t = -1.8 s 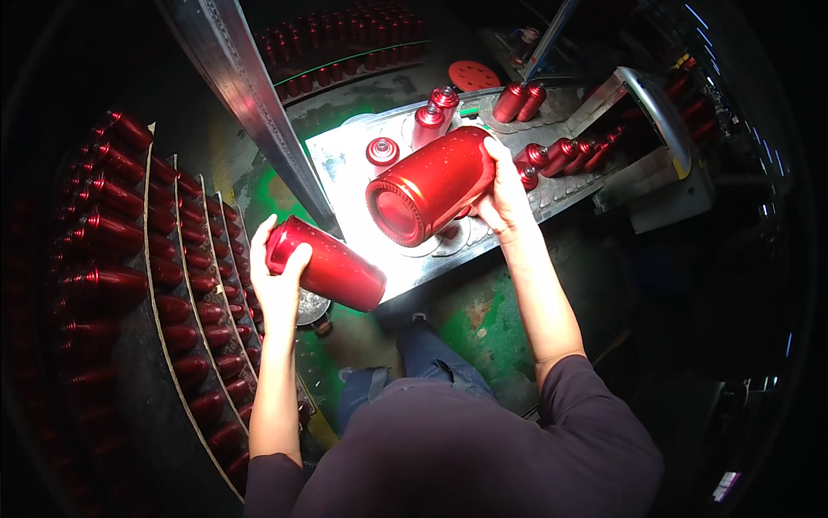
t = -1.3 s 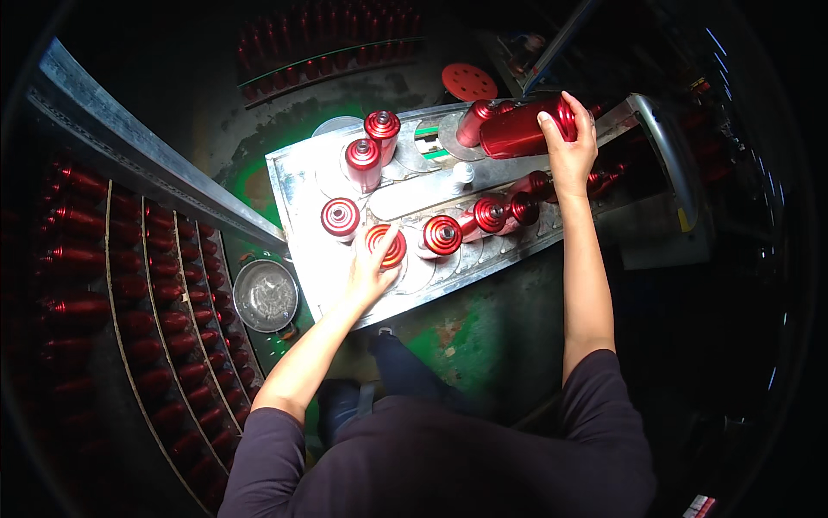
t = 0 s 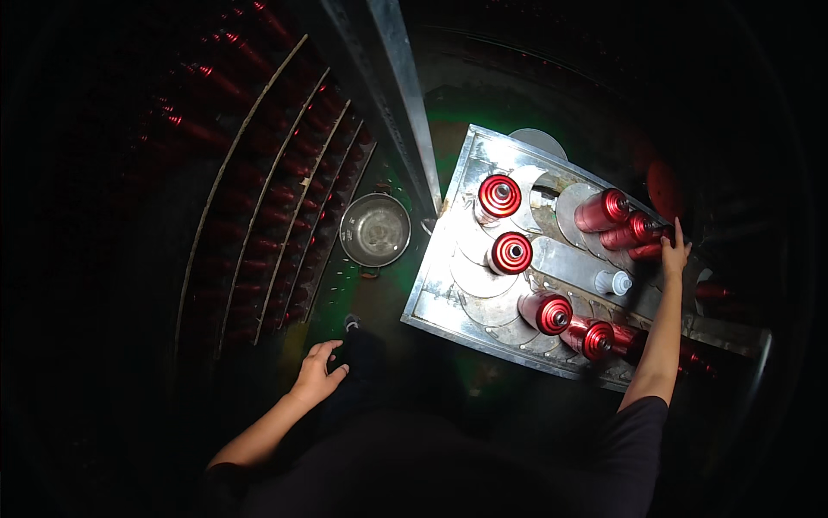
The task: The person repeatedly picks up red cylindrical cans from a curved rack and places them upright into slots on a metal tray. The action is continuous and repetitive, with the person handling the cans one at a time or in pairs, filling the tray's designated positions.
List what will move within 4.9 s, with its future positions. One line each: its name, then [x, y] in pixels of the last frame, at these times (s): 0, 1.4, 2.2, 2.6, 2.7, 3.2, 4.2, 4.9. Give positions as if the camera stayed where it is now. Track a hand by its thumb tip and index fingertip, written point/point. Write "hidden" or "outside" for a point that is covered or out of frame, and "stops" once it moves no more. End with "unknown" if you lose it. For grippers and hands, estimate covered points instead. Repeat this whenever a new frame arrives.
red metallic can: hidden [97, 277] [94, 310] [112, 296] [130, 291] [214, 183] [263, 220] [505, 298]
red metallic can: hidden [95, 211] [98, 224] [157, 202] [202, 201] [291, 194] [328, 262] [540, 331]
left hand: [347, 368]/[340, 343] [98, 266]/[85, 264] [86, 316]/[73, 310] [88, 291]/[96, 247] [101, 264]/[122, 227] [212, 170]/[242, 180] [248, 186]/[271, 191] [491, 325]/[522, 308]
right hand: [668, 240]/[681, 220] [105, 235]/[93, 220] [102, 241]/[92, 226] [156, 186]/[175, 159] [202, 188]/[221, 168] [294, 202]/[295, 190] [376, 262]/[373, 245] [525, 322]/[555, 314]

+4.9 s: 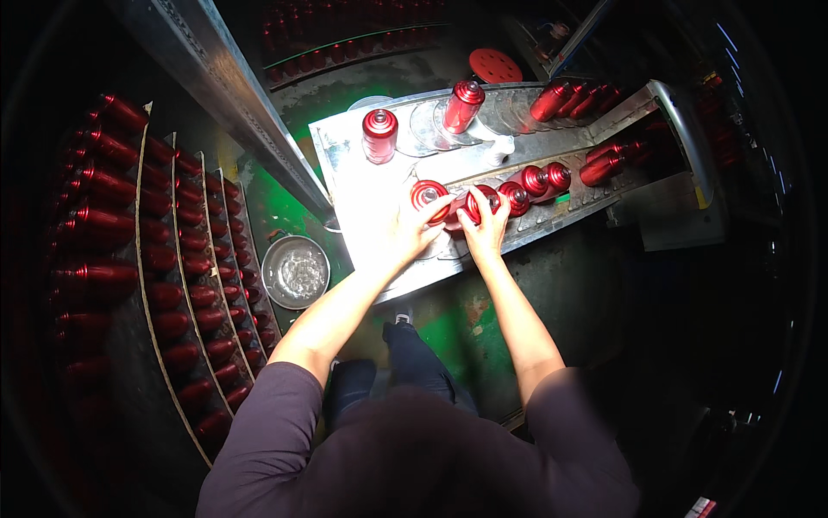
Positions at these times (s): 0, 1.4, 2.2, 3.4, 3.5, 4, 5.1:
red metallic can: hidden [106, 482] [122, 475] [189, 316] [192, 307] [198, 322] [493, 201]
red metallic can: hidden [63, 390] [78, 384] [215, 255] [229, 245] [232, 279] [524, 180]
left hand: [437, 232]/[447, 198] [115, 477]/[103, 489] [113, 478]/[105, 479] [178, 304]/[205, 290] [180, 298]/[206, 286] [183, 302]/[207, 294] [499, 224]/[510, 204]
right hand: [460, 213]/[475, 188] [74, 393]/[53, 396] [91, 403]/[72, 392] [228, 249]/[213, 260] [236, 242]/[215, 258] [257, 250]/[233, 262] [512, 191]/[520, 165]

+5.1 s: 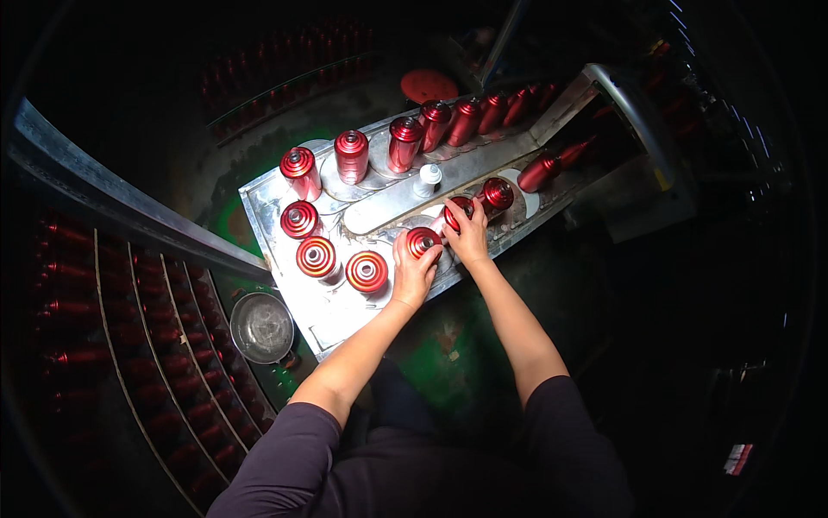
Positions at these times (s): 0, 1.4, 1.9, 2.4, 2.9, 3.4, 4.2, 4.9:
red metallic can: hidden [99, 508] [105, 515] [128, 517] [124, 423] [129, 389] [133, 399] [147, 423]
red metallic can: hidden hidden [80, 471] [103, 464] [149, 340] [146, 333] [151, 351] [163, 374]

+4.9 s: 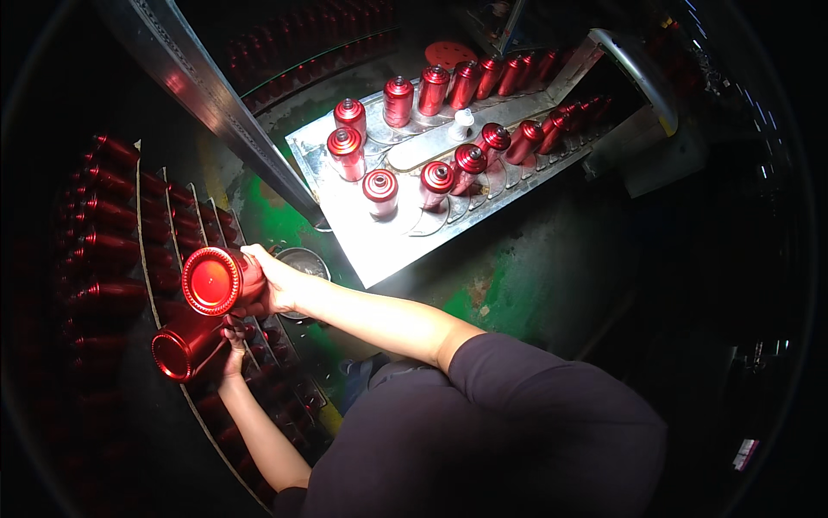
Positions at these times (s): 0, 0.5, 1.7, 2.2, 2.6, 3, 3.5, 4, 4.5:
red metallic can: [194, 344] [221, 341] [376, 187] [427, 185] [459, 161] [452, 51] [425, 65] [470, 71] [485, 69]
red metallic can: [222, 280] [293, 282] [578, 126] [578, 85] [558, 50] [506, 39] [464, 41] [471, 19] [471, 19]
red metallic can: hidden hidden [403, 146] [403, 146] [403, 146] [403, 146] [403, 146] [502, 119] [523, 118]
left hand: [198, 330]/[220, 307] [237, 336]/[250, 316] [400, 200]/[386, 170] [447, 199]/[438, 176] [483, 179]/[474, 147] [475, 67]/[464, 32] [442, 73]/[419, 43] [485, 75]/[461, 48] [496, 74]/[479, 42]
right hand: [242, 246]/[224, 270] [310, 217]/[284, 242] [608, 121]/[586, 115] [603, 82]/[585, 79] [563, 46]/[568, 35] [486, 51]/[489, 34] [445, 70]/[439, 51] [500, 158]/[482, 135] [520, 143]/[511, 118]

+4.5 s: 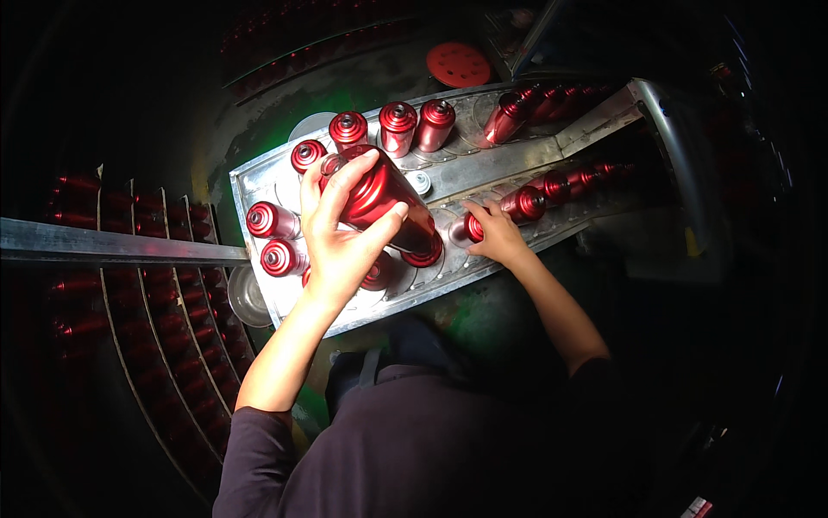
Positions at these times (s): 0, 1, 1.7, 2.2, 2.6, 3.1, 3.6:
red metallic can: [379, 202] [401, 118] [397, 138] [348, 141] [325, 147] [250, 209] hidden
red metallic can: [470, 229] [527, 193] hidden hidden hidden hidden hidden
left hand: [396, 211]/[372, 157] [410, 127]/[396, 98] [416, 149]/[395, 111] [367, 148]/[345, 121] [342, 154]/[323, 117] [243, 288]/[224, 263] [151, 445]/[138, 432]
right hand: [470, 242]/[469, 205] [526, 247]/[532, 223] [504, 247]/[507, 221] [503, 251]/[505, 227] [491, 250]/[489, 221] [396, 281]/[386, 253] [193, 440]/[170, 425]

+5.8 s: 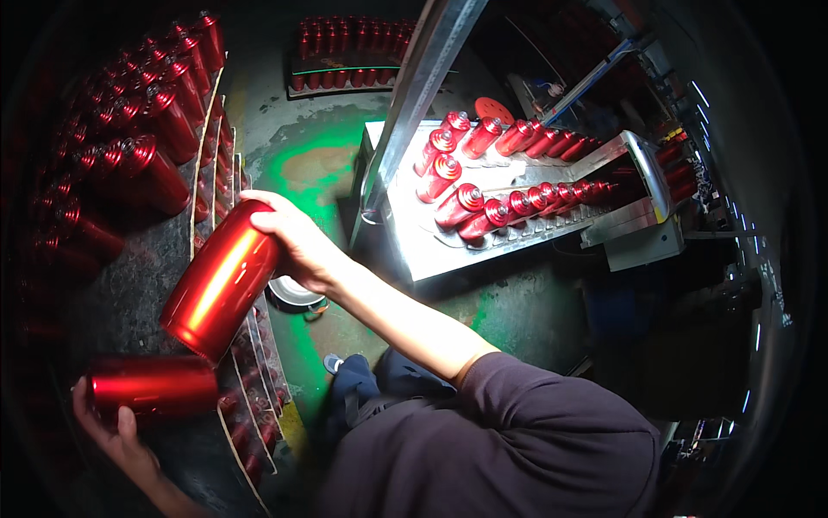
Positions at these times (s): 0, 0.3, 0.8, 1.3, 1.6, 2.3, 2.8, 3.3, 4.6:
red metallic can: [153, 388] [254, 315] [215, 276] [221, 256] [217, 266] [323, 296] [471, 239] [526, 197] [576, 122]
red metallic can: [224, 281] [298, 218] [272, 208] [310, 179] [293, 193] [428, 216] [564, 186] [613, 195] [585, 124]
left hand: [119, 404]/[84, 373] [197, 285]/[209, 262] [220, 259]/[244, 246] [205, 251]/[248, 236] [211, 260]/[246, 244] [278, 279]/[292, 268] [449, 208]/[441, 197] [520, 163]/[489, 143] [581, 134]/[570, 109]
right hand: [254, 216]/[242, 198] [342, 180]/[310, 190] [308, 192]/[277, 204] [323, 175]/[279, 187] [322, 179]/[279, 191] [463, 179]/[437, 170] [583, 168]/[566, 154] [638, 194]/[637, 182] [583, 122]/[594, 114]

